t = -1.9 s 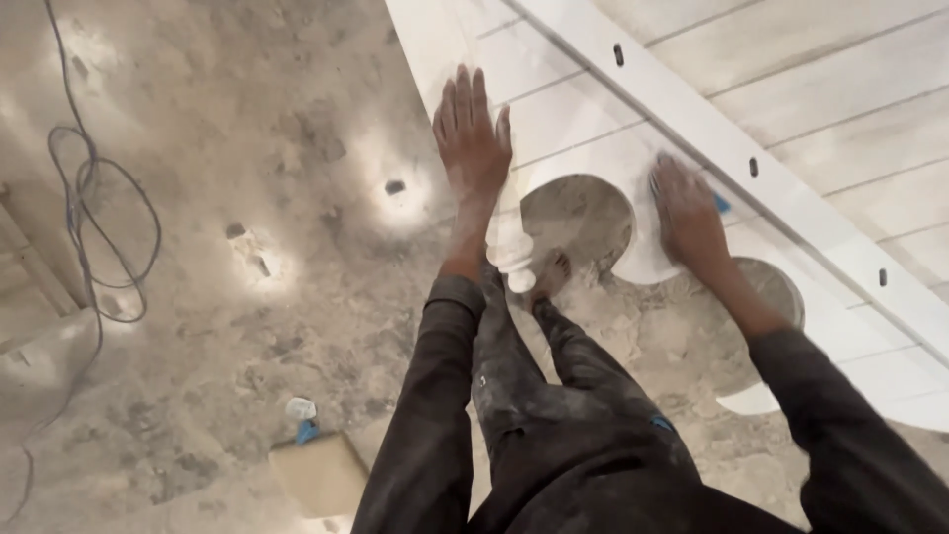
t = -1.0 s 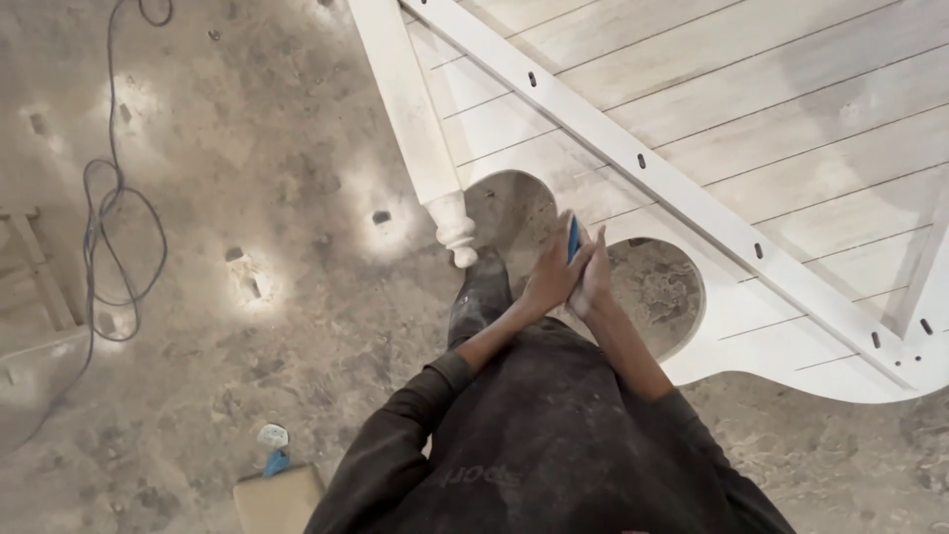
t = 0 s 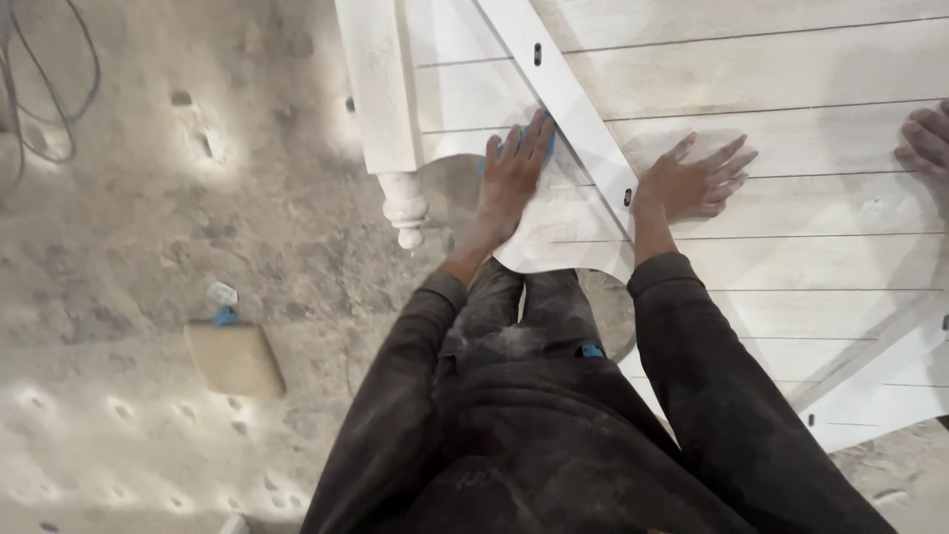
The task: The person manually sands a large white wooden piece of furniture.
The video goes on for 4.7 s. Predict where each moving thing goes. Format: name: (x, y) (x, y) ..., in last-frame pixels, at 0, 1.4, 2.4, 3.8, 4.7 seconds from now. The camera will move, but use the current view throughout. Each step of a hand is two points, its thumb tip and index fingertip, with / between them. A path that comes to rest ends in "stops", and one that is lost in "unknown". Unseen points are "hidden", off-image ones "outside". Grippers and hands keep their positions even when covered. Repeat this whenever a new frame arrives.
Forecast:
blue sanding pad: (522, 148) (502, 143) (506, 128) (553, 181) (495, 116)
left hand: (523, 160)/(545, 121) (517, 159)/(534, 124) (525, 134)/(527, 100) (539, 187)/(562, 157) (504, 141)/(505, 101)

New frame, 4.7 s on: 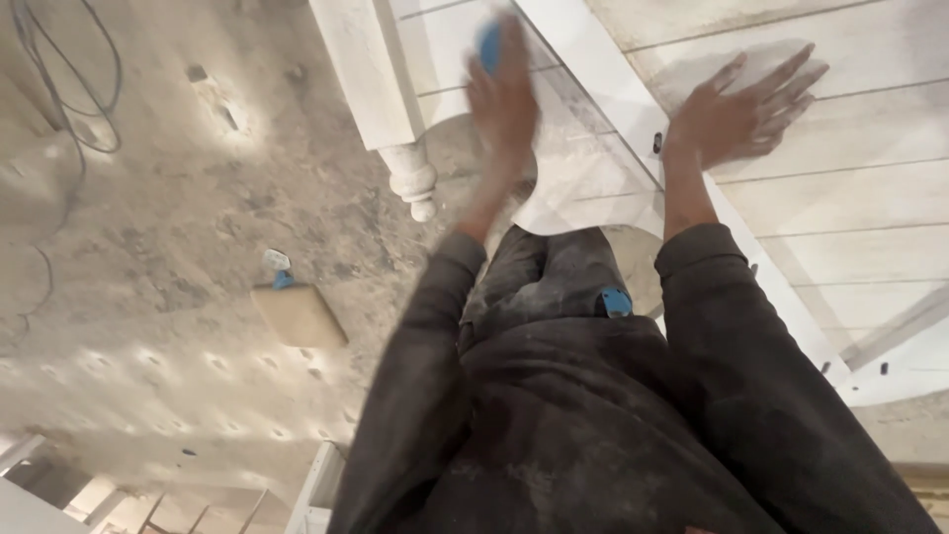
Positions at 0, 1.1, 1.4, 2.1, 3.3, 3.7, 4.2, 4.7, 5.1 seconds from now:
blue sanding pad: (494, 47) (507, 99) (534, 138) (532, 63) (540, 148) (493, 78) (484, 79) (488, 119) (493, 157)
left hand: (508, 76)/(502, 27) (496, 131)/(500, 87) (530, 163)/(541, 117) (562, 96)/(533, 44) (549, 164)/(531, 120) (519, 100)/(481, 70) (516, 103)/(474, 77) (579, 198)/(557, 199) (511, 172)/(511, 145)
right hand: (746, 55)/(816, 46) (748, 51)/(819, 43) (751, 48)/(823, 39) (748, 52)/(821, 44) (752, 48)/(820, 40) (751, 44)/(818, 35) (746, 47)/(813, 41) (682, 66)/(725, 34) (501, 159)/(479, 167)

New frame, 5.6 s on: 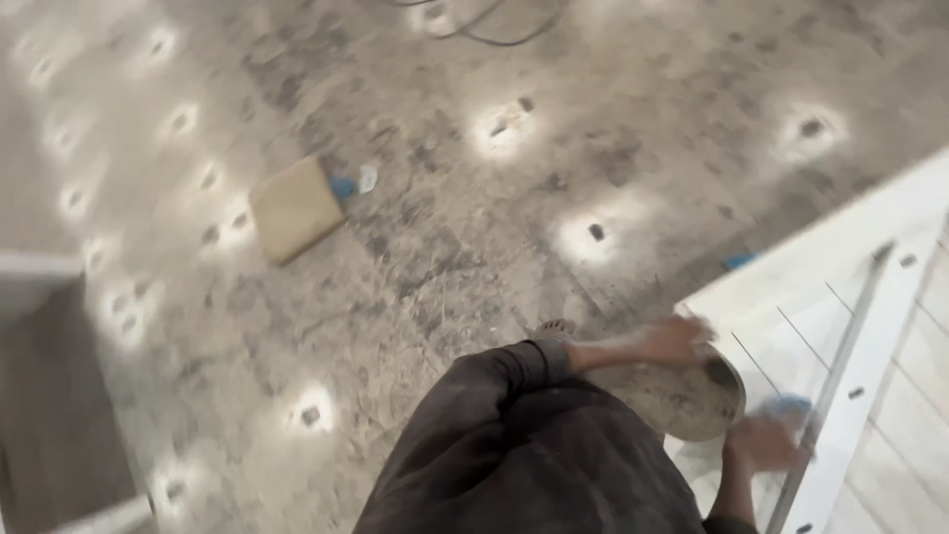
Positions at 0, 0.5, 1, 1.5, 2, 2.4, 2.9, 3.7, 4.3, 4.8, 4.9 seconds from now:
blue sanding pad: (784, 411) (777, 403) (747, 389) (776, 361) (818, 362) (772, 385) (758, 386) (820, 377) (791, 365) (775, 373) (773, 348)
left hand: (711, 355)/(710, 339) (741, 286)/(733, 253) (749, 282)/(728, 263) (749, 280)/(727, 266) (740, 283)/(715, 275) (750, 285)/(730, 275) (756, 285)/(735, 273) stops
right hand: (766, 419)/(810, 413) (749, 401)/(789, 390) (723, 376)/(755, 374) (751, 356)/(776, 349) (778, 358)/(807, 352) (744, 387)/(775, 376) (740, 393)/(768, 380) (785, 390)/(833, 382) (761, 371)/(791, 356) (739, 384)/(767, 366) (744, 365)/(770, 341)

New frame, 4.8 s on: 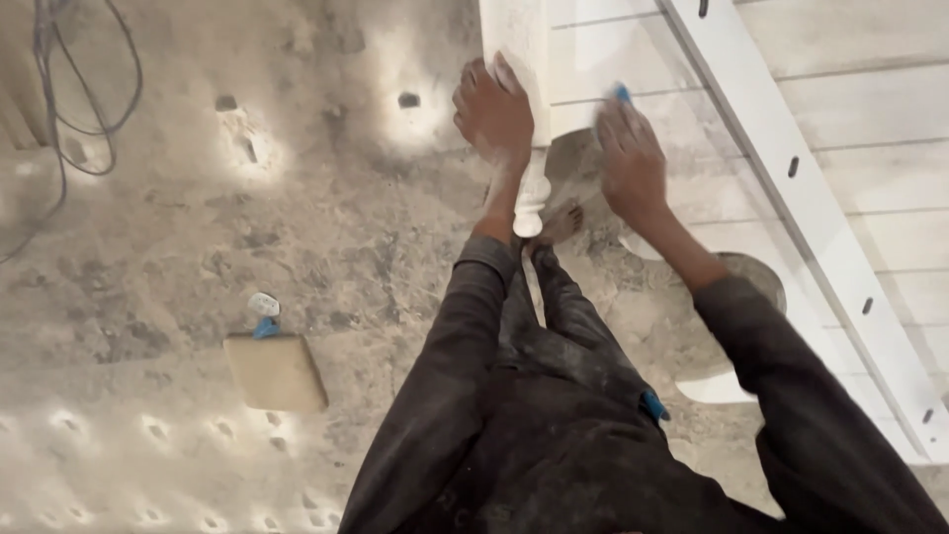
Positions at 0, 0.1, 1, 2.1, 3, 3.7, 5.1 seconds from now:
blue sanding pad: (617, 104) (587, 91) (685, 156) (611, 140) (669, 157) (660, 151) (624, 143)
right hand: (606, 150)/(604, 108) (589, 136)/(578, 91) (673, 183)/(660, 150) (600, 170)/(606, 128) (670, 162)/(688, 123) (655, 176)/(660, 126) (614, 163)/(607, 113)

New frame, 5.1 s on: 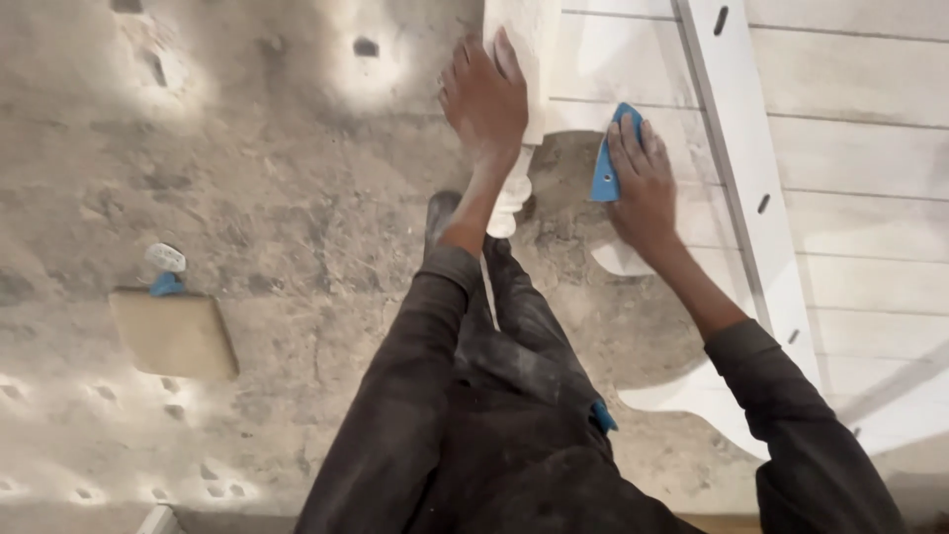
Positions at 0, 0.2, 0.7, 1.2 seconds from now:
blue sanding pad: (615, 153) (561, 111) (586, 118) (575, 26)
right hand: (600, 171)/(603, 118) (564, 149)/(559, 84) (578, 153)/(584, 89) (578, 68)/(578, 19)

